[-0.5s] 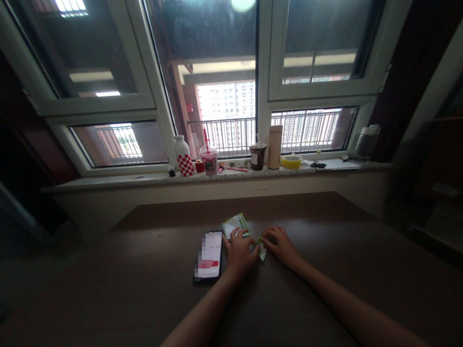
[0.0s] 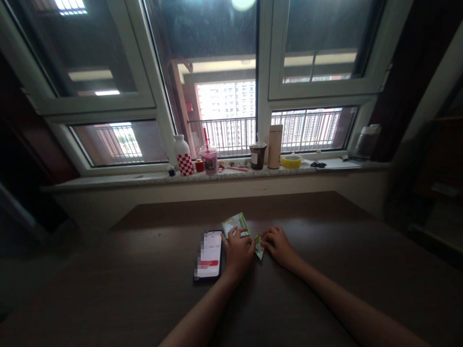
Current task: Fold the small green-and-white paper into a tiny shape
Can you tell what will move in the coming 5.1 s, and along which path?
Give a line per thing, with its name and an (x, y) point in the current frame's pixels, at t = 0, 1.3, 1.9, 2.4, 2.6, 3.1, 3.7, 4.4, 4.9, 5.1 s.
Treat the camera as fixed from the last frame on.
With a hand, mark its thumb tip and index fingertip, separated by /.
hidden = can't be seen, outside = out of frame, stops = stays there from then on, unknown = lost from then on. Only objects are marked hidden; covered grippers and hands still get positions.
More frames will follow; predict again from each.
right hand: (262, 242)/(262, 245) (261, 242)/(261, 243) (260, 242)/(261, 243) (261, 238)/(262, 240) (261, 239)/(262, 241) (260, 241)/(261, 243) (261, 240)/(261, 243) (263, 237)/(262, 238) stops

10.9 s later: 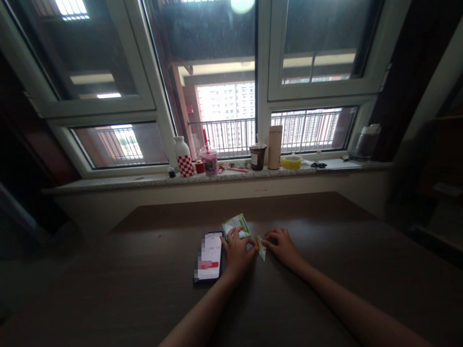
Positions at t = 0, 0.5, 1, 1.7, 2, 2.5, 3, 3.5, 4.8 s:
small green-and-white folded paper: (260, 248) (260, 248) (260, 247) (260, 248) (260, 248) (259, 253) (260, 256) (259, 258) (259, 252)
left hand: (256, 248)/(255, 246) (257, 249)/(257, 250) (261, 253)/(258, 250) (264, 261)/(257, 248) (259, 253)/(257, 252) (253, 247)/(255, 249) (255, 247)/(255, 250) (255, 244)/(256, 247) (254, 242)/(254, 248)
right hand: (263, 241)/(264, 242) (264, 245)/(263, 243) (263, 244)/(263, 243) (264, 244)/(263, 243) (264, 244)/(263, 243) (261, 248)/(261, 247) (260, 249)/(261, 249) (260, 250)/(261, 251) (263, 249)/(264, 252)

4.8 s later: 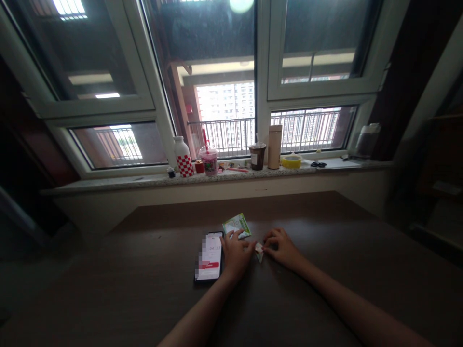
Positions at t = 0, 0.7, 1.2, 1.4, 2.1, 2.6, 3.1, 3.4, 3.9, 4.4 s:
left hand: (254, 242)/(254, 248) (257, 245)/(254, 247) (258, 246)/(256, 244) (258, 246)/(256, 245) (254, 249)/(256, 245) (254, 249)/(256, 246) (257, 253)/(258, 246) (261, 258)/(258, 247) (258, 254)/(258, 246) (258, 254)/(258, 246)
right hand: (263, 249)/(265, 251) (261, 246)/(261, 245) (259, 246)/(262, 242) (260, 246)/(262, 243) (264, 247)/(260, 245) (262, 248)/(260, 247) (262, 251)/(260, 247) (262, 251)/(260, 246) (262, 254)/(260, 247) (263, 261)/(260, 246)

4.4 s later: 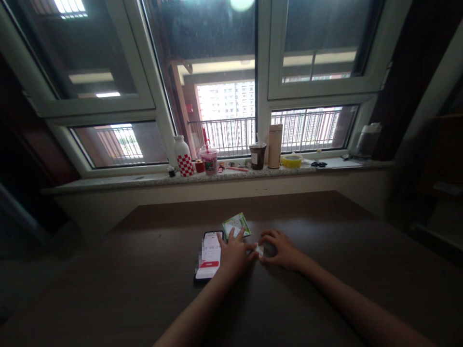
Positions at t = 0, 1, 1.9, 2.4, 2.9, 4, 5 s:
left hand: (257, 253)/(257, 246) (257, 246)/(255, 246) (255, 249)/(255, 246) (254, 250)/(255, 249) (259, 258)/(255, 251) (256, 250)/(255, 247) (253, 243)/(255, 244)
right hand: (262, 260)/(260, 246) (260, 245)/(260, 243) (263, 246)/(260, 246) (263, 248)/(260, 247) (263, 253)/(260, 248) (264, 264)/(260, 247) (264, 244)/(264, 246)

